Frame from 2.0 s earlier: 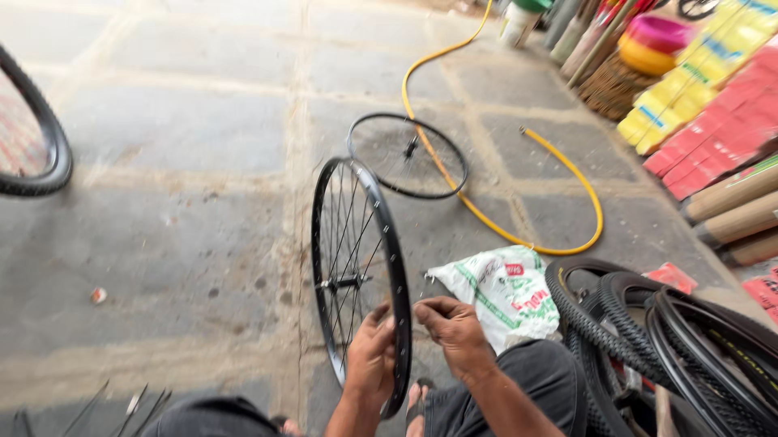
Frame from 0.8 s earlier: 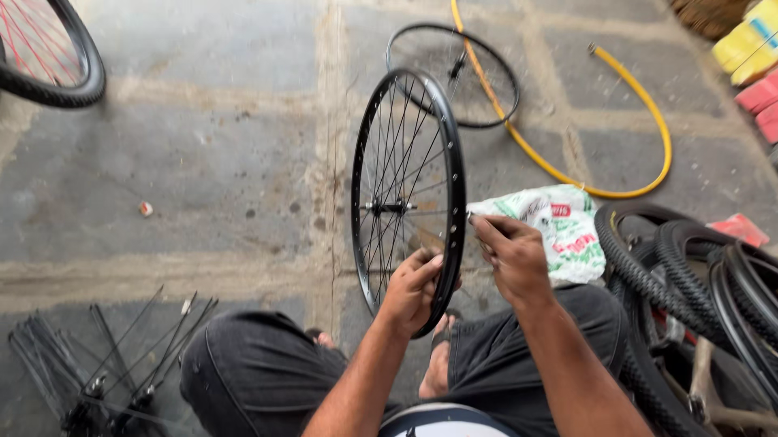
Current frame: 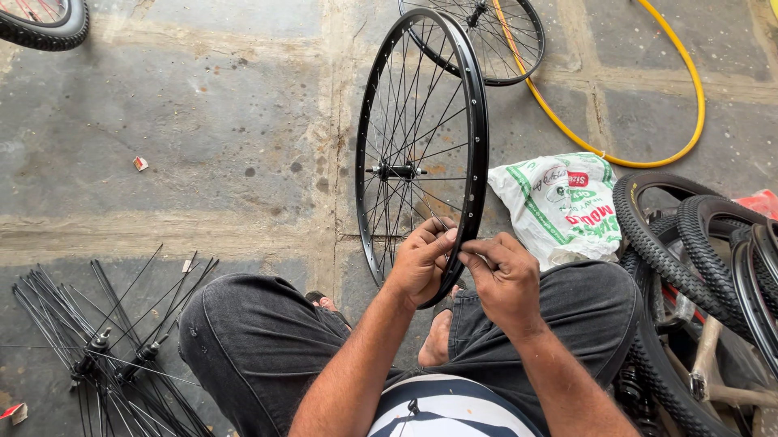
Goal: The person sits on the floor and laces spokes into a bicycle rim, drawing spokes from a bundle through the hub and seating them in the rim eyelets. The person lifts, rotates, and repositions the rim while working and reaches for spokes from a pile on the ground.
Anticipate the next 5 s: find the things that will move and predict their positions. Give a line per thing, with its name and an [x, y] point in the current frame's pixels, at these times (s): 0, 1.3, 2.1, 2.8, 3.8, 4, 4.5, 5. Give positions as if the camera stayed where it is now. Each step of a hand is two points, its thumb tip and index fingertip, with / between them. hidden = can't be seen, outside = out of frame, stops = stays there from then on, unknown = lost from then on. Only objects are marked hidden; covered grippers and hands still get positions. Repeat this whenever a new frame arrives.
black spoked bicycle wheel: [419, 164] [412, 165] [412, 155] [417, 152] [413, 151] [408, 153] [409, 149] [410, 143]
left hand: [450, 231]/[452, 224] [446, 230]/[443, 213] [447, 228]/[445, 209] [463, 221]/[457, 210] [404, 191]/[403, 187] [388, 183]/[397, 186] [434, 219]/[425, 211] [455, 230]/[455, 227]
right hand: [461, 254]/[462, 244] [496, 282]/[487, 269] [497, 172]/[507, 186] [480, 111]/[501, 131] [466, 108]/[491, 126] [460, 110]/[487, 126] [461, 95]/[484, 111] [491, 74]/[495, 93]

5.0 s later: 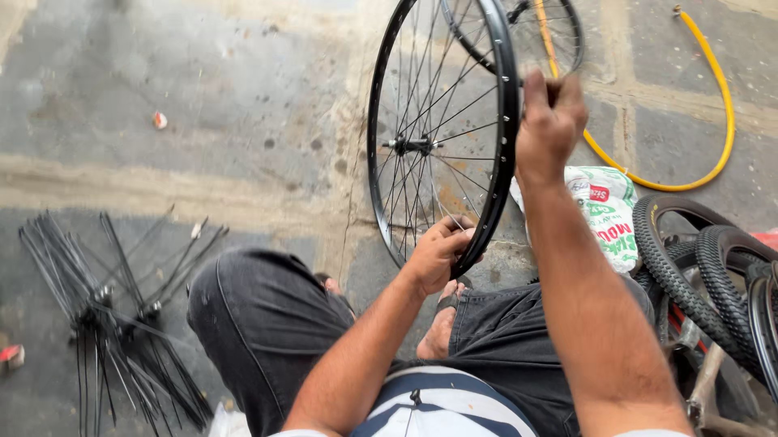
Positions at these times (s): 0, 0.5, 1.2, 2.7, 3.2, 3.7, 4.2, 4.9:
black spoked bicycle wheel: [440, 136] [445, 155] [444, 155] [443, 150] stops
left hand: [472, 230]/[472, 226] [469, 227]/[465, 218] [465, 226]/[462, 215] [461, 221]/[455, 201] [463, 219]/[457, 200] [470, 218]/[462, 203] [475, 225]/[466, 207] [440, 211]/[434, 206]
right hand: [536, 75]/[536, 96] [500, 266]/[499, 262] [483, 245]/[485, 236] [478, 298]/[467, 286] [485, 286]/[482, 280] [523, 219]/[524, 221] [526, 141]/[533, 150] [518, 129]/[527, 136]

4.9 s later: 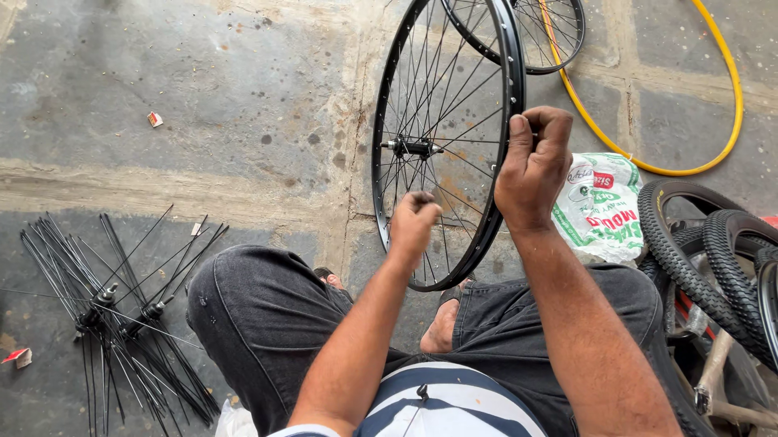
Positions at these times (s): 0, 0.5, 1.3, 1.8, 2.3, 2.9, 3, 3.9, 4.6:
black spoked bicycle wheel: [446, 140] [449, 139] [447, 152] [440, 160] [432, 156] [373, 147] [375, 141] [405, 148] [418, 153]
bare black bicycle rim: hidden hidden hidden hidden [704, 38] outside outside hidden hidden
left hand: [440, 202]/[435, 197] [473, 226]/[474, 219] [475, 228]/[477, 222] [472, 228]/[473, 221] [459, 224]/[458, 211] [405, 222]/[410, 210] [401, 222]/[409, 215] [431, 212]/[431, 201] [444, 219]/[442, 205]
right hand: [518, 116]/[527, 123] [543, 131]/[546, 129] [490, 249]/[496, 238] [489, 243]/[494, 236] [496, 257]/[508, 246] [494, 354]/[488, 339] [480, 360]/[470, 347] [487, 323]/[490, 324] [520, 189]/[525, 170]

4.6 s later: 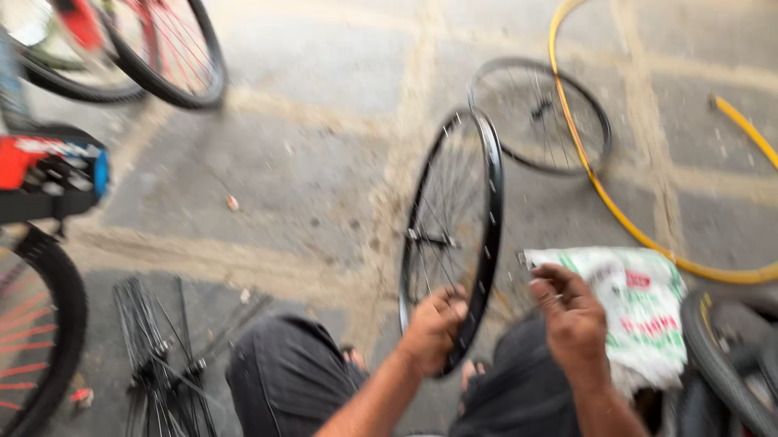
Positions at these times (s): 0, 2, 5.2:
black spoked bicycle wheel: [450, 240] [572, 164] [572, 164]
left hand: [465, 307]/[465, 293] [363, 287]/[354, 281] [328, 277]/[321, 269]
right hand: [538, 284]/[544, 266] [596, 332]/[596, 328] outside

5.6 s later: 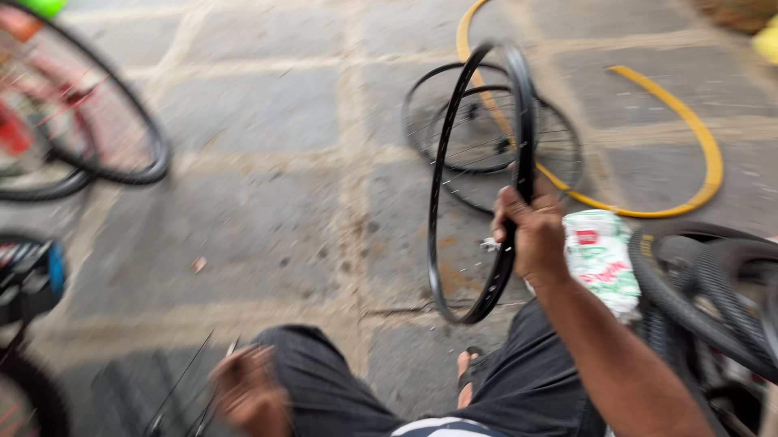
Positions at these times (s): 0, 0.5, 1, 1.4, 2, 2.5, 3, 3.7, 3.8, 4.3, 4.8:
bare black bicycle rim: [481, 182] [391, 243] [393, 235] [386, 234] [396, 239] [400, 257] [414, 255] [384, 239] [382, 237] [410, 235] [419, 241]
left hand: [258, 349]/[250, 345] [429, 306]/[426, 300] [425, 270]/[421, 273] [397, 277]/[386, 284] [436, 323]/[415, 324] [448, 354]/[427, 349] [421, 348]/[406, 350] [278, 258]/[265, 244] [276, 251]/[267, 237] [310, 207]/[294, 194] [324, 177]/[310, 174]
right hand: [505, 187]/[509, 185] [414, 235]/[408, 222] [398, 366]/[396, 349] [414, 355]/[409, 331] [439, 303]/[438, 285] [444, 283]/[444, 266] [453, 264]/[451, 245] [461, 203]/[483, 163] [471, 193]/[480, 164] [507, 190]/[510, 184] [505, 214]/[520, 167]

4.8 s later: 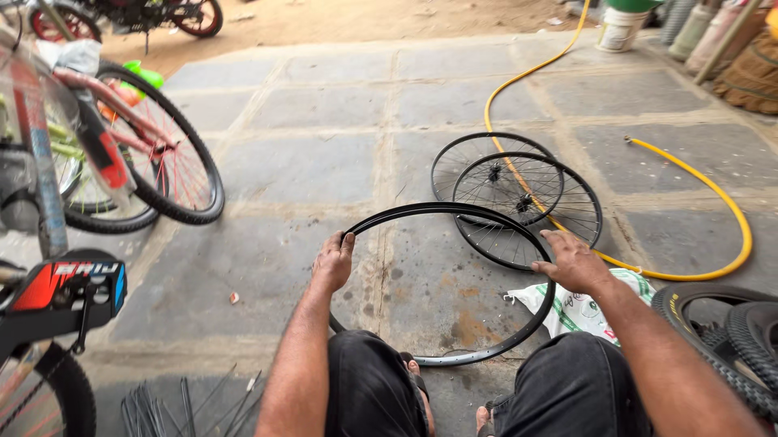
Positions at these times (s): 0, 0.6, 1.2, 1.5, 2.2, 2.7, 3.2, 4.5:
bare black bicycle rim: [440, 284] [437, 279] [436, 281] [436, 278] [441, 278] [437, 284] [400, 278] [436, 285]
left hand: [357, 219]/[344, 217] [352, 218]/[338, 220] [356, 211]/[341, 231] [359, 211]/[346, 235] [366, 216]/[349, 238] [361, 218]/[347, 238] [371, 221]/[347, 246] [466, 290]/[458, 292]
right hand: [523, 263]/[537, 220] [543, 261]/[554, 209] [511, 260]/[527, 239] [507, 252]/[522, 252] [512, 256]/[529, 246] [515, 275]/[528, 250] [541, 271]/[549, 235] [433, 419]/[438, 412]

